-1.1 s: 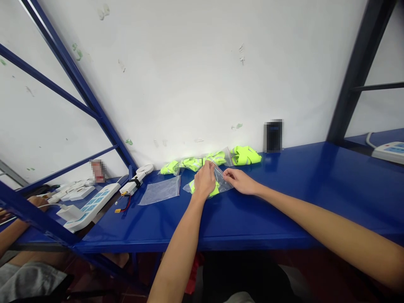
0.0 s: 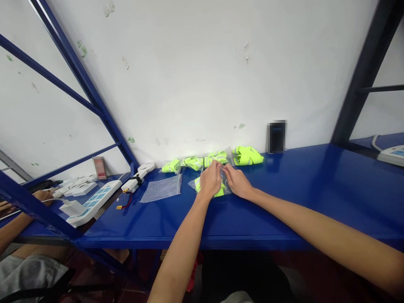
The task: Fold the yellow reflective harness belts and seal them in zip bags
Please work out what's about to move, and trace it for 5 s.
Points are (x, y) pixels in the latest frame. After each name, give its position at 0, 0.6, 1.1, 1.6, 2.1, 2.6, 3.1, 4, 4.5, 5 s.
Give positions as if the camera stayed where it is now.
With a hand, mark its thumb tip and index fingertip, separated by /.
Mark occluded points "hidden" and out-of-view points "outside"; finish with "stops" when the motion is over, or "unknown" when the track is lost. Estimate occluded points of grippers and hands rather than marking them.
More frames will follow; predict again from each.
zip bag packed with yellow harness: (213, 185) (215, 168) (204, 152) stops
yellow reflective harness belt: (248, 156) (248, 156) (241, 157) (241, 176) (228, 179) (219, 182) (221, 195) (232, 206) (232, 211) (227, 212)
left hand: (219, 165)/(220, 167) (210, 165)/(212, 159) (210, 175)/(213, 171) (219, 175)/(222, 174) (215, 175)/(218, 178) (222, 183)/(218, 166) (215, 174)/(210, 161) (218, 183)/(220, 164) (211, 167)/(215, 174) (204, 166)/(212, 182)
right hand: (223, 170)/(222, 175) (219, 153)/(217, 155) (238, 152)/(239, 151) (246, 160)/(241, 157) (236, 187)/(227, 168) (236, 176)/(226, 162) (230, 191)/(219, 175) (234, 165)/(230, 163) (230, 179)/(225, 175) (233, 165)/(231, 160)

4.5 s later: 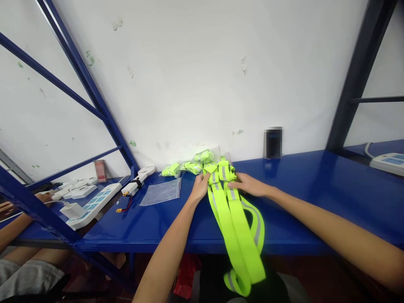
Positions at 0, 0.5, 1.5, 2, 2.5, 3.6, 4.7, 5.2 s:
yellow reflective harness belt: (231, 215) (226, 216) (227, 219) (232, 219) (231, 220) (228, 223) (231, 226) (228, 223)
left hand: (211, 172)/(214, 179) (204, 170)/(212, 186) (210, 172)/(211, 173) (213, 175)/(214, 172) (216, 184)/(217, 175) (215, 175)/(212, 170) (214, 176)/(216, 176) (215, 174)/(213, 168)
right hand: (229, 183)/(224, 179) (231, 170)/(230, 165) (221, 171)/(218, 172) (228, 170)/(222, 172) (227, 174)/(224, 175) (226, 175)/(223, 172) (226, 175)/(222, 172) (228, 174)/(226, 158)

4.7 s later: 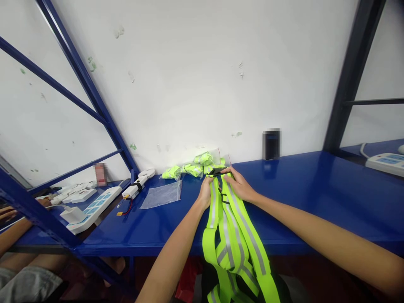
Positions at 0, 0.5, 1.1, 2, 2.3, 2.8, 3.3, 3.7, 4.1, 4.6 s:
yellow reflective harness belt: (232, 227) (229, 224) (228, 226) (230, 226) (231, 225) (232, 219) (236, 219) (235, 216) stops
left hand: (214, 178)/(216, 178) (215, 176)/(213, 170) (214, 175)/(211, 169) (206, 170)/(217, 169) (210, 171)/(213, 168) (219, 179)/(213, 168) (220, 178)/(216, 169) (220, 178)/(219, 172) (213, 177)/(221, 171) (214, 171)/(227, 173)
right hand: (226, 176)/(222, 174) (228, 175)/(226, 160) (227, 174)/(227, 163) (225, 177)/(218, 171) (226, 176)/(222, 173) (227, 174)/(225, 169) (230, 170)/(223, 171) (232, 178)/(227, 163) (228, 181)/(225, 166) (229, 177)/(225, 168)

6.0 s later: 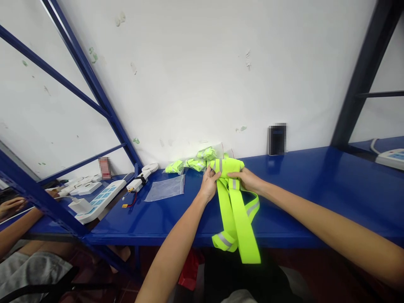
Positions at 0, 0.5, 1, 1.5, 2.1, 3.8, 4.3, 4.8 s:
yellow reflective harness belt: (232, 195) (225, 185) (232, 179) (229, 180) (234, 179) (225, 183) (226, 180) (224, 177)
left hand: (223, 173)/(218, 161) (222, 169)/(216, 162) (227, 177)/(230, 170) (234, 178)/(234, 174) (233, 178)/(233, 169) unknown
right hand: (226, 174)/(225, 168) (226, 169)/(225, 163) (236, 158)/(230, 156) (233, 158)/(225, 159) (238, 154)/(229, 154) (228, 179)/(226, 165) (231, 169)/(228, 159) (232, 175)/(226, 163)

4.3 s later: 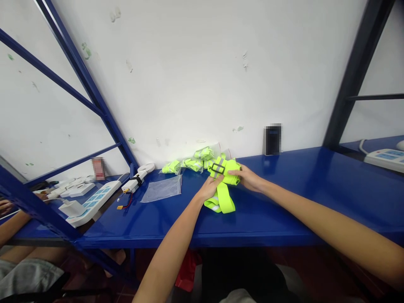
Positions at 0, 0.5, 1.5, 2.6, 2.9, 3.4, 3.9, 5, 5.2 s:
left hand: (224, 175)/(227, 177) (223, 180)/(230, 177) (221, 174)/(221, 168) (214, 167)/(221, 167) (209, 165)/(218, 166) (212, 167)/(220, 169) (210, 168)/(219, 167) (226, 180)/(222, 172) (221, 175)/(221, 169)
right hand: (228, 169)/(225, 159) (230, 174)/(224, 163) (229, 174)/(224, 162) (224, 185)/(216, 171) (228, 192)/(212, 174) (232, 189)/(213, 171) (224, 184)/(208, 173) (224, 184)/(224, 177) (224, 180)/(226, 176)

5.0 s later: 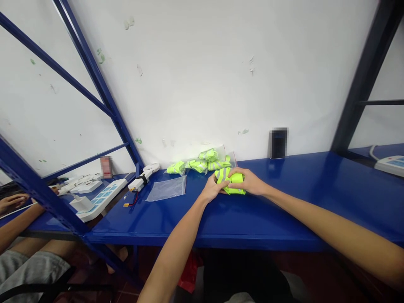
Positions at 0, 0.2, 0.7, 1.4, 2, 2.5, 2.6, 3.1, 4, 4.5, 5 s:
yellow reflective harness belt: (230, 181) (231, 178) (228, 181) (232, 180) (232, 182) (233, 184) (232, 185) (226, 182) (228, 190) (215, 184) (209, 190)
clear zip bag: (167, 189) (167, 189) (169, 185) (202, 171) (208, 180) (209, 181) (210, 182) (214, 183) (218, 186) (216, 184) (218, 187)
left hand: (230, 182)/(226, 174) (225, 176)/(226, 171) (191, 185)/(188, 177) (221, 177)/(225, 169) (228, 196)/(224, 166) (234, 197)/(230, 173) (237, 198)/(231, 173) (234, 193)/(229, 173) (238, 202)/(237, 180) (239, 194)/(235, 178) (247, 178)/(250, 168)
right hand: (229, 186)/(229, 179) (229, 181)/(230, 178) (226, 183)/(224, 175) (228, 178)/(226, 168) (230, 182)/(229, 170) (229, 182)/(227, 168) (230, 178)/(228, 167) (232, 172)/(229, 174) (230, 190)/(232, 184) (228, 181)/(230, 181) (228, 185)/(226, 184)

